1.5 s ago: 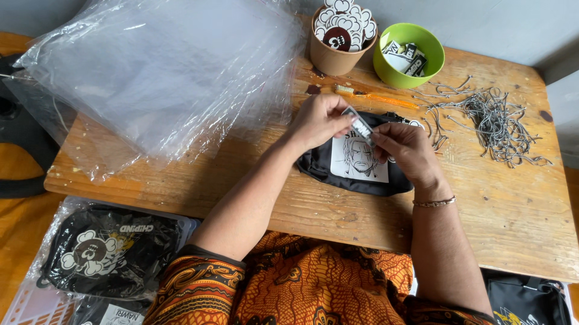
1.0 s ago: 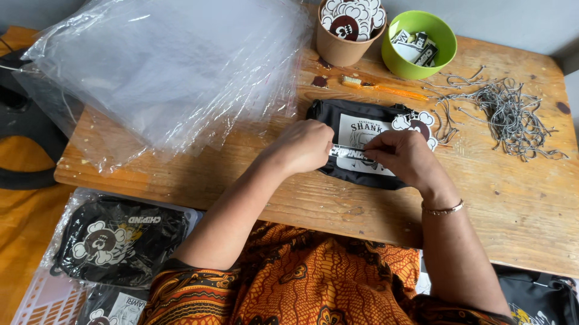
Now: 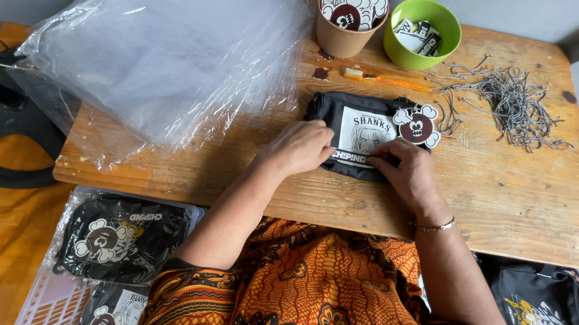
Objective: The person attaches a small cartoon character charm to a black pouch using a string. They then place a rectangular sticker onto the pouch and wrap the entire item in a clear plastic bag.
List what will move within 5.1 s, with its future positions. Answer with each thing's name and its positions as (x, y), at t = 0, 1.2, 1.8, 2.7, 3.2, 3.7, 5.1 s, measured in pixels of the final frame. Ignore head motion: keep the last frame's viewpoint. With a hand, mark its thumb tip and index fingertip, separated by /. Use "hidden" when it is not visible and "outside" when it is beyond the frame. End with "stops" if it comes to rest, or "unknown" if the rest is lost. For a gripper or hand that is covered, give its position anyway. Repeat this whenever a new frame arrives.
black pouch with white print: (366, 136) (366, 136) (366, 136) (366, 136) (373, 140) (362, 158) (372, 165)
rectangular logo sticker: (349, 157) (352, 150) (353, 162) (351, 163) (356, 164) (337, 170) (345, 165)
cartoon skull charm: (417, 127) (417, 127) (417, 127) (417, 127) (413, 132) (411, 175) (400, 201)
left hand: (328, 151)/(319, 155) (337, 152)/(325, 148) (340, 158)/(339, 158) (342, 161)/(343, 158) (362, 135)/(342, 111) (360, 129)/(346, 83) (381, 135)/(369, 95)
right hand: (369, 160)/(372, 153) (372, 163)/(373, 157) (369, 157)/(368, 151) (371, 159)/(370, 156) (399, 100)/(397, 81) (421, 139)/(436, 151) (372, 117)/(388, 111)

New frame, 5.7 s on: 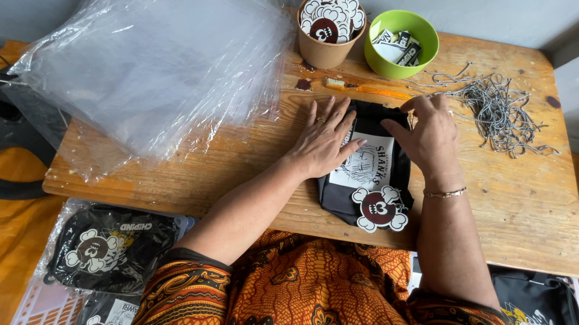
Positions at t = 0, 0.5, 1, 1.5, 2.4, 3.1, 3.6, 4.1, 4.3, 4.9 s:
left hand: (365, 140)/(355, 112) (350, 149)/(347, 118) (343, 143)/(347, 121) (336, 147)/(344, 122) (350, 157)/(357, 133) (339, 159)/(350, 132) (357, 157)/(344, 133) (343, 156)/(341, 130) (341, 157)/(342, 131) (344, 148)/(353, 122)
right hand: (385, 122)/(407, 109) (386, 129)/(396, 113) (385, 126)/(397, 113) (386, 126)/(397, 113) (385, 127)/(397, 113) (386, 126)/(397, 112) (385, 126)/(396, 112) (386, 126)/(398, 112) (386, 126)/(397, 112) (399, 129)/(407, 117)

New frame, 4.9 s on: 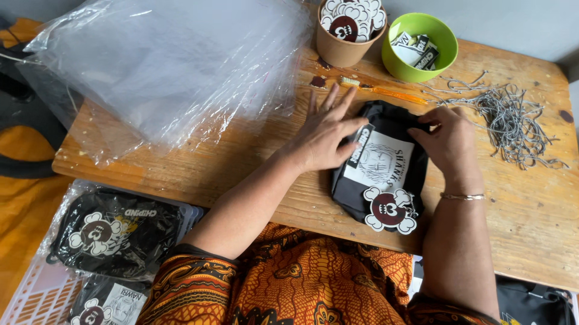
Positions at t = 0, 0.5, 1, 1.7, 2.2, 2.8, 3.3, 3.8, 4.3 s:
black pouch with white print: (381, 162) (392, 157) (392, 157) (396, 160) stops
rectangular logo sticker: (360, 145) (380, 142) stops
clear plastic bag: hidden (191, 78) (199, 76) (297, 112) (383, 153) (383, 161) (378, 152) (376, 136) (333, 110)
left hand: (358, 147)/(369, 122) (224, 129)/(200, 87) (214, 117)/(217, 109) (342, 72)/(350, 87) (414, 155)/(394, 112) (397, 148)/(405, 112) (392, 145)/(405, 112) (374, 49)/(354, 69) (304, 46)/(260, 58)
right hand: (412, 132)/(422, 121) (433, 130)/(441, 121) (431, 130)/(440, 122) (409, 138)/(420, 114) (401, 122)/(405, 137) (417, 132)/(411, 126) (408, 156)/(383, 137) (393, 198)/(378, 124) (361, 156)/(360, 133)

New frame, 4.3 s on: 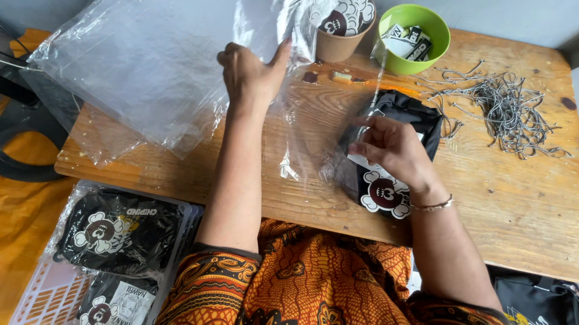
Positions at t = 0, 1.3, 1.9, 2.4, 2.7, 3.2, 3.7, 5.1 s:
clear plastic bag: (321, 104) (240, 152) (245, 149) (274, 128) (281, 131) (281, 134) (280, 135) (288, 130)
left hand: (290, 41)/(249, 56) (351, 181)/(321, 125) (312, 159)/(307, 158) (335, 96)/(332, 93) (341, 84)/(347, 89) (340, 84)/(349, 86) (344, 90)/(345, 89) (335, 162)/(330, 127)
right hand: (351, 149)/(350, 126) (335, 125)/(342, 108) (370, 129)/(372, 117) (417, 122)/(419, 111) (351, 146)/(351, 131) (335, 133)/(334, 122) (333, 134)/(342, 134) (422, 144)/(446, 142)

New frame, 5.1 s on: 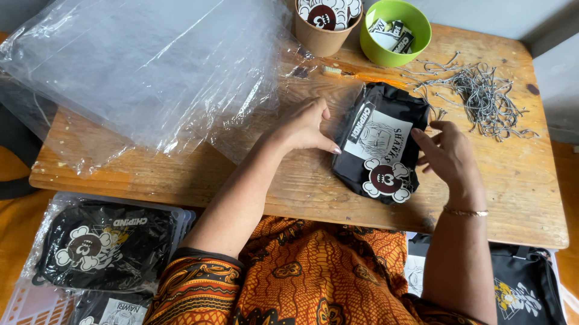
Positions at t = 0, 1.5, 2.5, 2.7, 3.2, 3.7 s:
black pouch with white print: (381, 141) (374, 138) (370, 138) (369, 143) stops
left hand: (333, 155)/(325, 121) (334, 127)/(334, 111) (339, 153)/(333, 117) stops
right hand: (413, 132)/(433, 129) (408, 109)/(430, 94) (388, 98)/(395, 86) (391, 104)/(402, 91) (396, 97)/(410, 85) (406, 108)/(406, 98)

